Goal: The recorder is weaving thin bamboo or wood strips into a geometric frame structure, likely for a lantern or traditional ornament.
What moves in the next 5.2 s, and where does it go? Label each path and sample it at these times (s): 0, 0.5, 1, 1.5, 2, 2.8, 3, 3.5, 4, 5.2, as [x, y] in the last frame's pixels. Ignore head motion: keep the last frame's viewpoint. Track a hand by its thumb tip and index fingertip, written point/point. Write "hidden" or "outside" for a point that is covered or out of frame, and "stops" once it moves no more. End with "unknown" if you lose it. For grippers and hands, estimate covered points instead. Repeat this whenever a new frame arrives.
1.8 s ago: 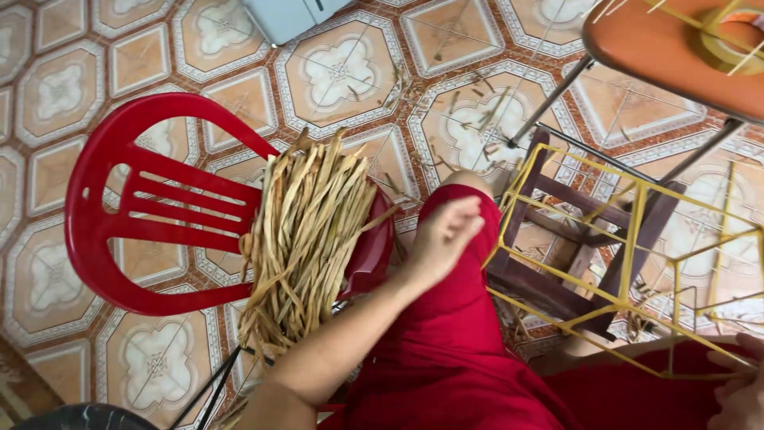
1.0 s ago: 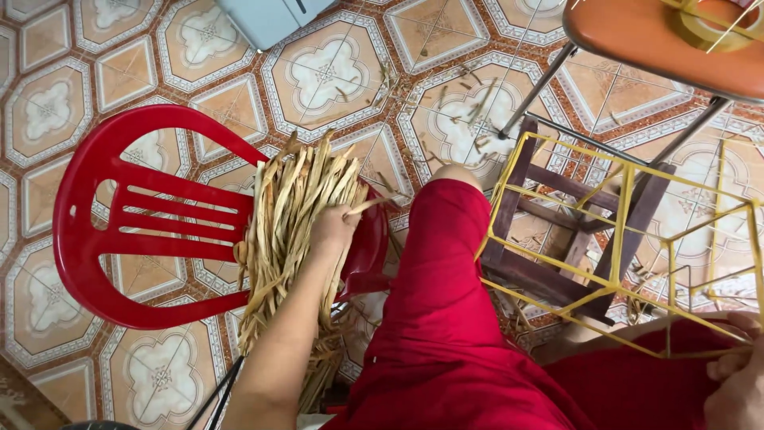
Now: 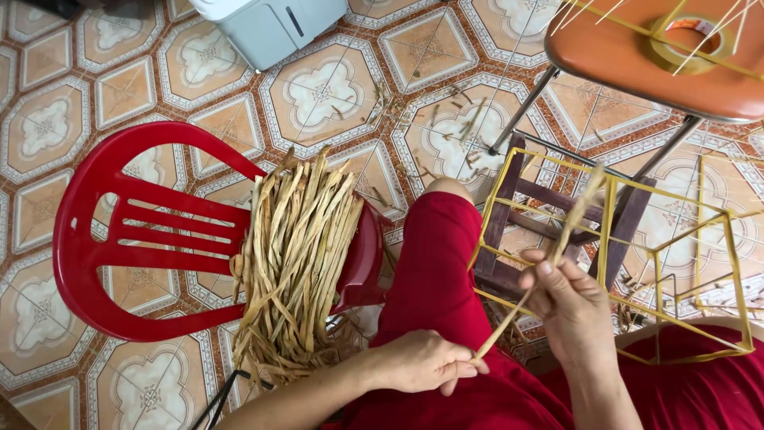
yellow wire frame: [609, 248] [609, 248] [609, 248] [609, 248] [609, 248] [609, 248] [609, 248] [609, 248] [609, 248] [603, 230]
narrow dried fiber strip: [537, 282] [502, 267] [221, 181] hidden hidden hidden hidden hidden hidden hidden
thin curved dried fiber strip: hidden hidden hidden [252, 216] [225, 195] [212, 215] stops
wide dried fiber strip: hidden hidden hidden hidden hidden [310, 208] [333, 184] [615, 330] hidden [506, 257]
left hand: [474, 370]/[484, 372] [407, 295]/[418, 299] [198, 186]/[212, 171] [279, 219]/[264, 220] [221, 150]/[236, 149] [303, 220]/[302, 225] [318, 217]/[325, 218] [491, 347]/[493, 356] [457, 237]/[466, 228] [468, 241]/[480, 225]
right hand: [542, 267]/[525, 256] [576, 251]/[556, 249] [529, 267]/[514, 255] [531, 269]/[516, 260] [525, 276]/[511, 267] [524, 274]/[509, 266] [507, 275]/[491, 267] [703, 303]/[675, 280] unknown

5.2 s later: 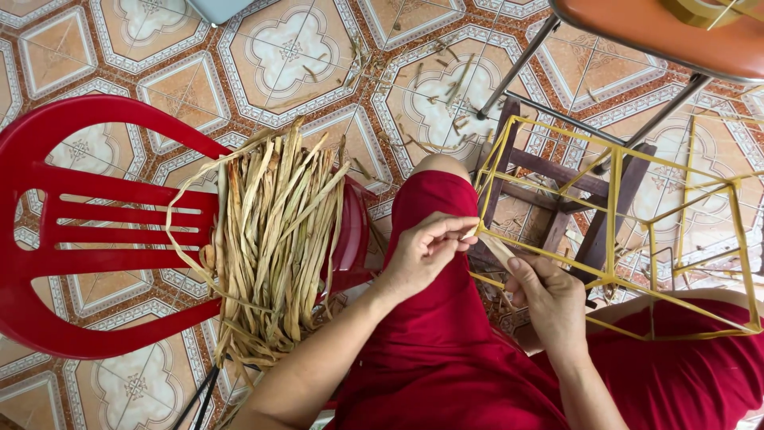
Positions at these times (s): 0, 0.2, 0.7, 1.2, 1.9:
wide dried fiber strip: [504, 254] [504, 255] [505, 262] [559, 270] [626, 202]
left hand: [463, 239]/[475, 222] [473, 237]/[479, 223] [482, 235]/[491, 226] [481, 238]/[491, 230] [491, 234]/[488, 229]
right hand: [514, 261]/[508, 265] [519, 259]/[507, 266] [513, 274]/[499, 275] [543, 232]/[516, 230] [513, 265]/[522, 234]

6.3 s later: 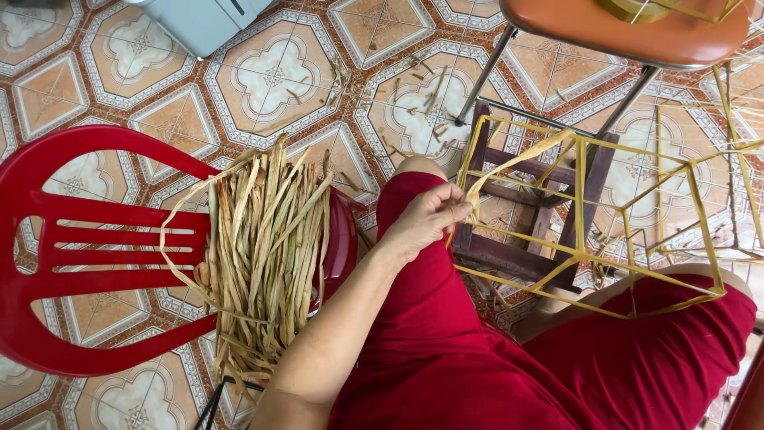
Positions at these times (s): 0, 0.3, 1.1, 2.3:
wide dried fiber strip: [519, 159] [520, 158] [524, 154] [622, 226]
thin bamboo stick: hidden hidden [501, 178] [481, 265]
left hand: [470, 207]/[468, 211] [470, 208]/[466, 212] [475, 211]/[467, 202] [488, 235]/[475, 230]
right hand: [752, 137]/[737, 141] [698, 100]/[684, 106] [541, 211]/[524, 220] [701, 214]/[630, 208]

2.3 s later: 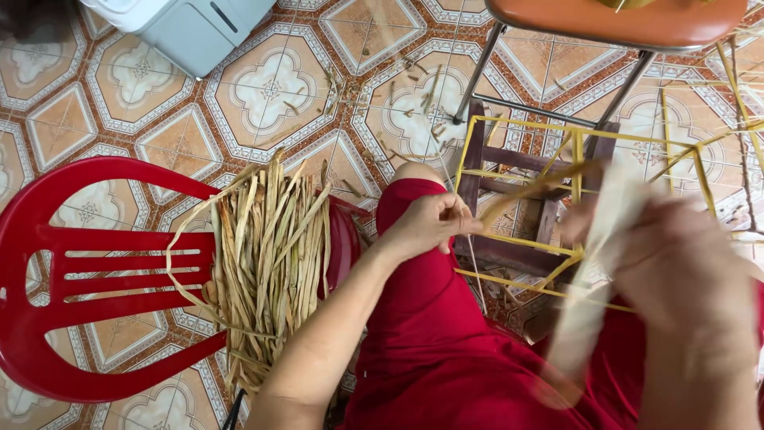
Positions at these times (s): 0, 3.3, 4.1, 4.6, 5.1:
yellow wire frame: [578, 203] [575, 209] [579, 214] [590, 212] [594, 210]
wide dried fiber strip: [609, 215] [591, 220] [579, 211] [613, 238] [617, 233]
thin bamboo stick: [474, 263] [474, 158] [448, 155] [453, 160] [458, 161]
left hand: [478, 232]/[466, 228] [483, 220]/[478, 223] [485, 214]/[483, 223] stops

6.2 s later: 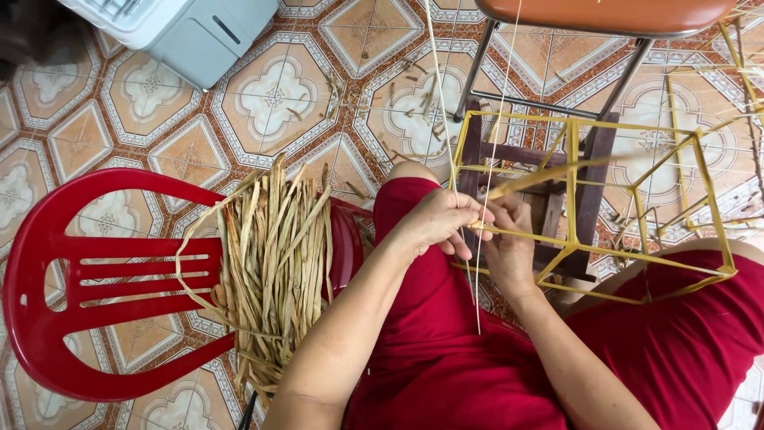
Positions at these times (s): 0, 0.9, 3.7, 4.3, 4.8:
wide dried fiber strip: [543, 177] [558, 133] [579, 206] [578, 203] [572, 194]
left hand: [474, 215]/[488, 221] [494, 223]/[479, 227] [497, 219]/[493, 229] [495, 213]/[490, 215] [495, 207]/[494, 211]
right hand: [484, 228]/[486, 206] [638, 208]/[588, 210] unknown

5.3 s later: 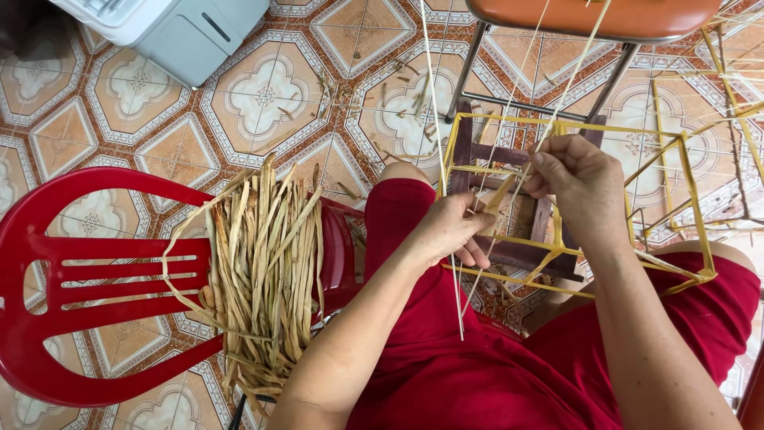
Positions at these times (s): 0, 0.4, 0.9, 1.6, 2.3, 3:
wide dried fiber strip: [504, 191] [503, 193] [572, 210] [507, 254] [526, 170] [533, 271]
thin bamboo stick: [498, 137] [501, 134] [505, 148] [528, 163] [512, 172] [497, 181]
thin bamboo stick: [543, 137] [527, 146] [520, 156] [522, 163] [505, 170] [511, 178]
left hand: [491, 217]/[491, 217] [489, 214]/[491, 223] [491, 214]/[498, 218] [497, 220]/[501, 232] [504, 229]/[497, 234] [487, 227]/[478, 205]
right hand: [537, 153]/[533, 150] [526, 157]/[522, 159] [511, 273]/[510, 249] [518, 260]/[506, 262] [525, 273]/[526, 245] [549, 282]/[539, 293]

